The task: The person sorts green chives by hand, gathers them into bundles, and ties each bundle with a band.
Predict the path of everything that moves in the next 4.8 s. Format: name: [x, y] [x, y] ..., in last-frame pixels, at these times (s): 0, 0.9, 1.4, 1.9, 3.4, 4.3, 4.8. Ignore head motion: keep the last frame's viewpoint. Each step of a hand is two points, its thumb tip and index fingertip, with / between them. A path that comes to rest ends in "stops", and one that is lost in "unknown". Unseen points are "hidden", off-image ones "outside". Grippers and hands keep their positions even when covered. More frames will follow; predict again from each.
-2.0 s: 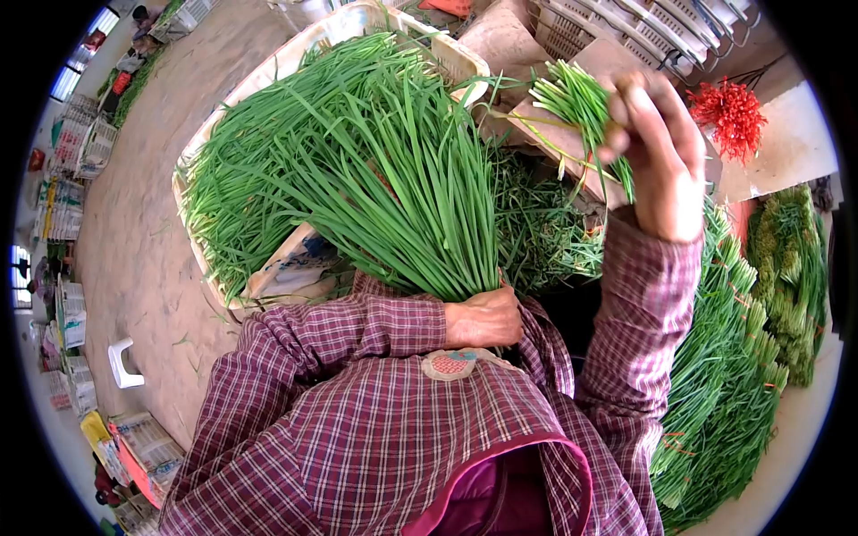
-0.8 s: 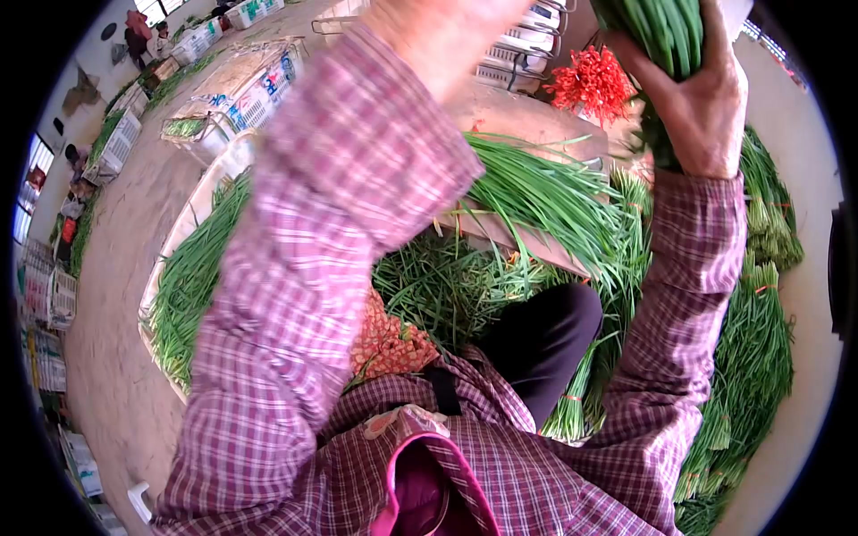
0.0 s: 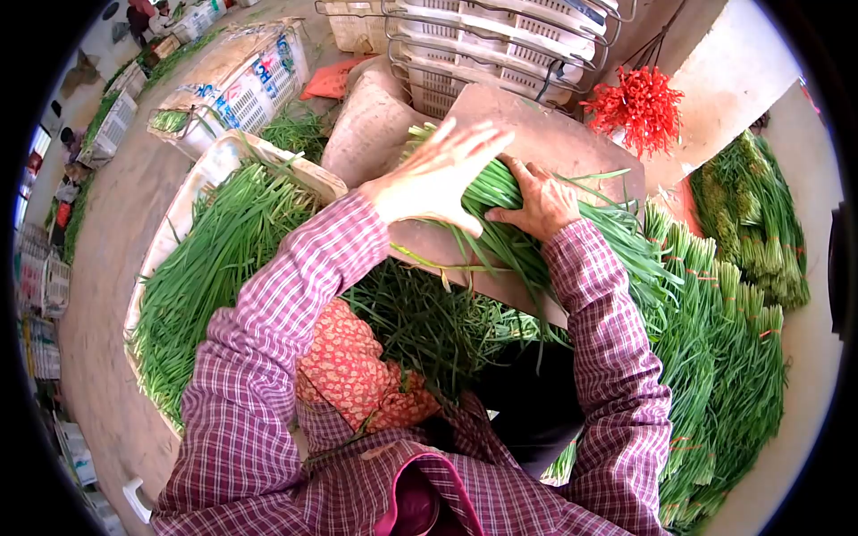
large bundle of green chives: [550, 228] [549, 223] [577, 231] [549, 197] [580, 231] [533, 191] [546, 204]
left hand: [473, 219]/[501, 128] [458, 221]/[498, 161] [461, 213]/[490, 163] [465, 214]/[502, 168] [491, 243]/[508, 200] [283, 147]/[279, 128] [258, 196]/[247, 181]
right hand: [490, 220]/[504, 155] [697, 296]/[699, 255] [460, 227]/[476, 160] [604, 247]/[608, 226] [499, 277]/[544, 196] [500, 229]/[528, 152] [500, 200]/[532, 142]

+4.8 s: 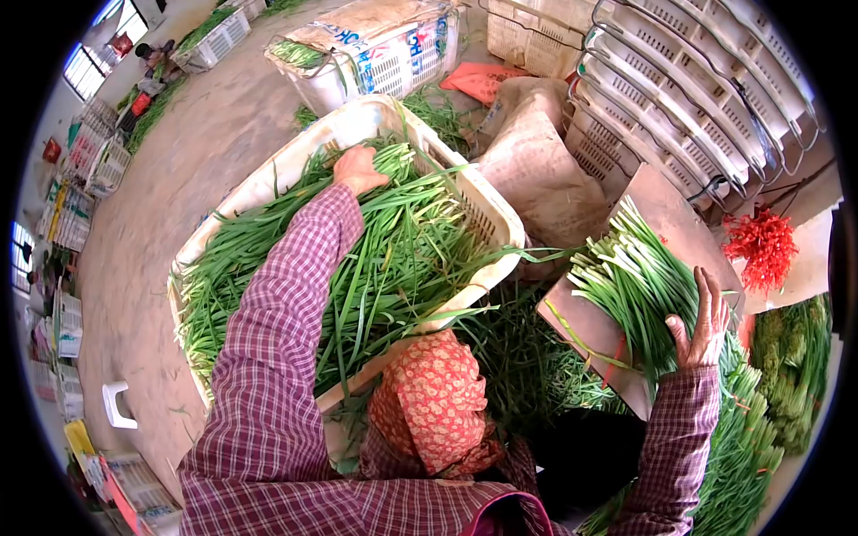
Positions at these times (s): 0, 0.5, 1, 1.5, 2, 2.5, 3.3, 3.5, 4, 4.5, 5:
large bundle of green chives: [650, 295] [709, 430] stops
handful of green chives: [362, 194] [342, 189] [351, 221] [366, 222] [374, 223] [382, 221] [584, 329] [620, 426] [545, 491] [452, 449] [468, 470]
left hand: [384, 183]/[372, 160] [351, 166]/[338, 137] [370, 203]/[355, 147] [390, 204]/[403, 183] [405, 205]/[394, 170] [401, 194]/[399, 176] [674, 193]/[601, 83] [568, 513]/[622, 386] [547, 534]/[580, 451] [450, 489]/[459, 437] [407, 432]/[455, 396]
right hand: [667, 318]/[703, 269] [418, 210]/[430, 184] [396, 198]/[412, 201] [397, 201]/[405, 190] [413, 200]/[420, 201] [421, 201]/[422, 200] [748, 236]/[714, 172] [763, 310]/[750, 269] [681, 437]/[662, 361] [733, 383]/[733, 371] [612, 477]/[637, 465]

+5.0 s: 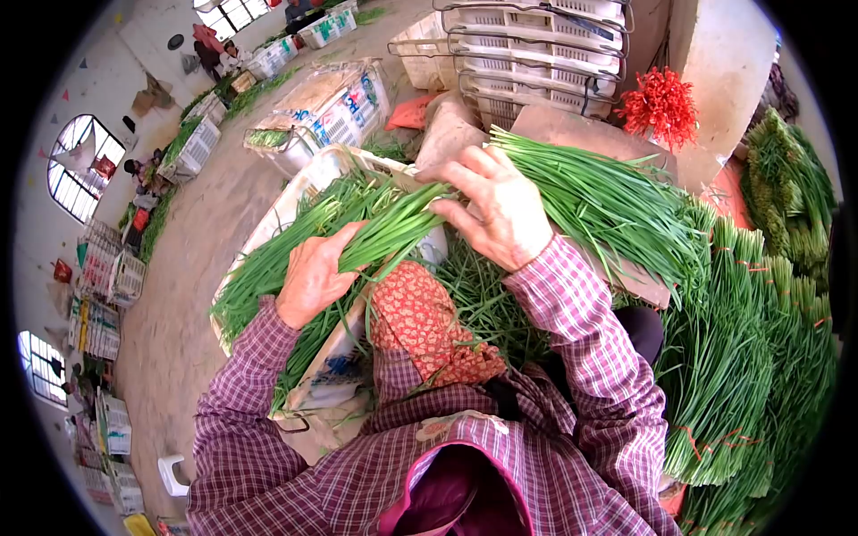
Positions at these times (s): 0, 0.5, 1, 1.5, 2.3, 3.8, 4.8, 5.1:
handful of green chives: [365, 244] [377, 246] [347, 246] [350, 240] [407, 225] [350, 210] [362, 202] [350, 215]
single green chive leaf: hidden [433, 199] [484, 208] [434, 300] hidden hidden hidden hidden
left hand: [350, 270]/[361, 223] [363, 272]/[375, 222] [351, 268]/[349, 238] [353, 261]/[346, 228] [431, 268]/[411, 226] [260, 93]/[276, 92] [364, 93]/[389, 84] [380, 116]/[405, 105]
right hand: [440, 207]/[433, 180] [439, 192]/[442, 184] [540, 194]/[537, 195] [475, 254]/[472, 223] [419, 220]/[431, 174] [616, 122]/[588, 111] [470, 92]/[473, 84] [509, 96]/[510, 88]

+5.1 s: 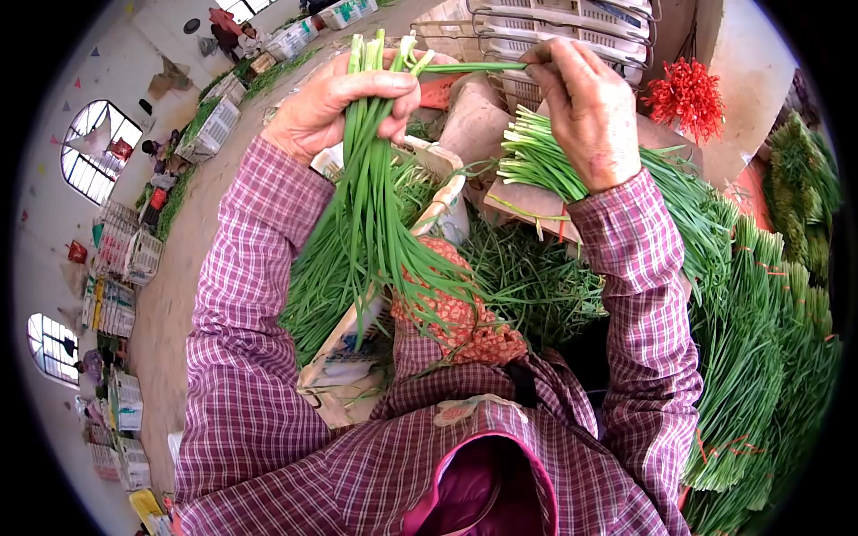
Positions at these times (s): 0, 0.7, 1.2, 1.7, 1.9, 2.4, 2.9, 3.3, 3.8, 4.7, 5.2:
large bundle of green chives: [630, 185] [630, 185] [597, 157] [589, 158] [585, 156] [582, 152] [582, 153] [584, 154] [588, 157] stops
handful of green chives: [373, 181] [624, 35] [581, 150] hidden hidden hidden hidden hidden hidden hidden hidden
single green chive stalk: hidden hidden hidden hidden hidden [535, 118] [478, 90] [437, 122] hidden hidden hidden
right hand: [541, 66]/[542, 58] [580, 95]/outside [583, 177]/[562, 144] [566, 186]/[562, 127] [564, 185]/[572, 118] [560, 185]/[571, 128] [562, 187]/[570, 128] unknown

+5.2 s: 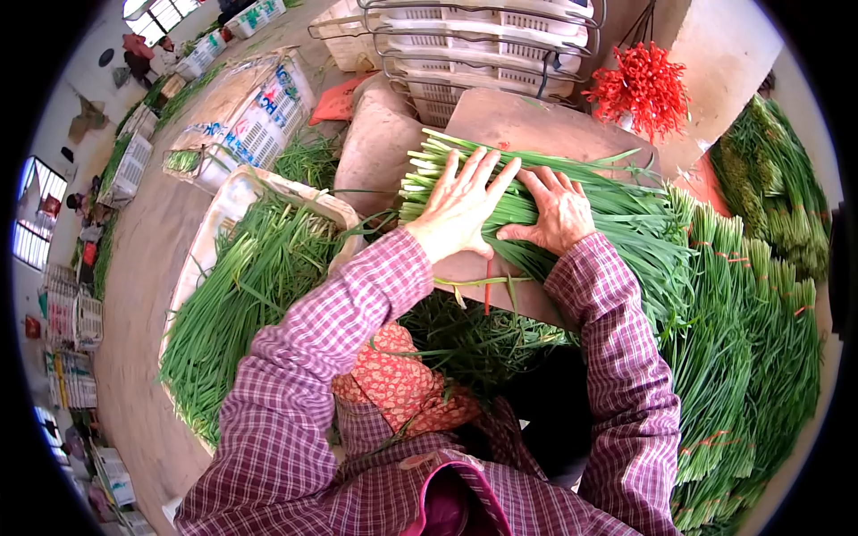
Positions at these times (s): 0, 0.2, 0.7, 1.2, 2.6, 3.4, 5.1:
large bundle of green chives: [530, 208] [531, 206] [555, 218] [556, 217] [533, 205] [529, 206] [552, 211]
red tie band: [488, 284] [488, 284] [488, 284] [489, 273] [503, 214] [501, 216] [494, 216]
left hand: [485, 250]/[511, 158] [487, 236]/[507, 161] [486, 230]/[507, 168] [490, 230]/[507, 167] [425, 136]/[425, 119] [401, 187]/[395, 182] [395, 171]/[398, 175]
right hand: [500, 238]/[519, 167] [499, 237]/[518, 165] [489, 294]/[486, 259] [501, 298]/[494, 284] [510, 183]/[515, 177] [509, 183]/[514, 178] [501, 185]/[505, 180]

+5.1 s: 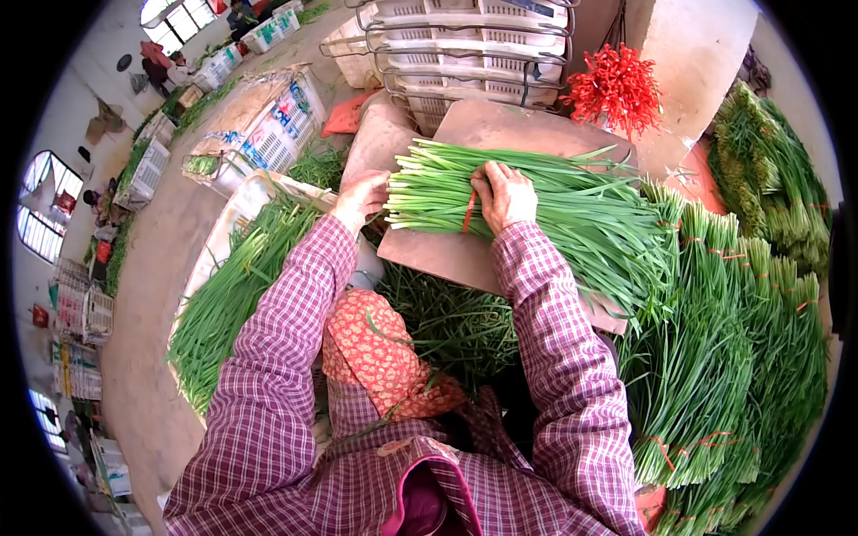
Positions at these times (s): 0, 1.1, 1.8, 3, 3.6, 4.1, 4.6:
large bundle of green chives: [523, 204] [515, 195] [527, 194] [532, 221] [512, 210] [504, 218] [488, 217]
red tie band: [471, 210] [465, 208] [461, 203] [447, 218] [448, 219] [421, 181] [432, 223]
single green chive stalk: [395, 192] [258, 128] hidden hidden hidden hidden hidden
left hand: [386, 174]/[389, 177] [191, 115]/[190, 117] [480, 148]/[470, 155] [461, 170]/[449, 169] [460, 165]/[453, 160] [438, 185]/[440, 180] [430, 187]/[436, 182]
right hand: [475, 183]/[479, 179] [470, 182]/[474, 178] [466, 179]/[469, 173] [452, 192]/[456, 185] [450, 187]/[456, 182] [419, 208]/[420, 197] [432, 193]/[443, 182]

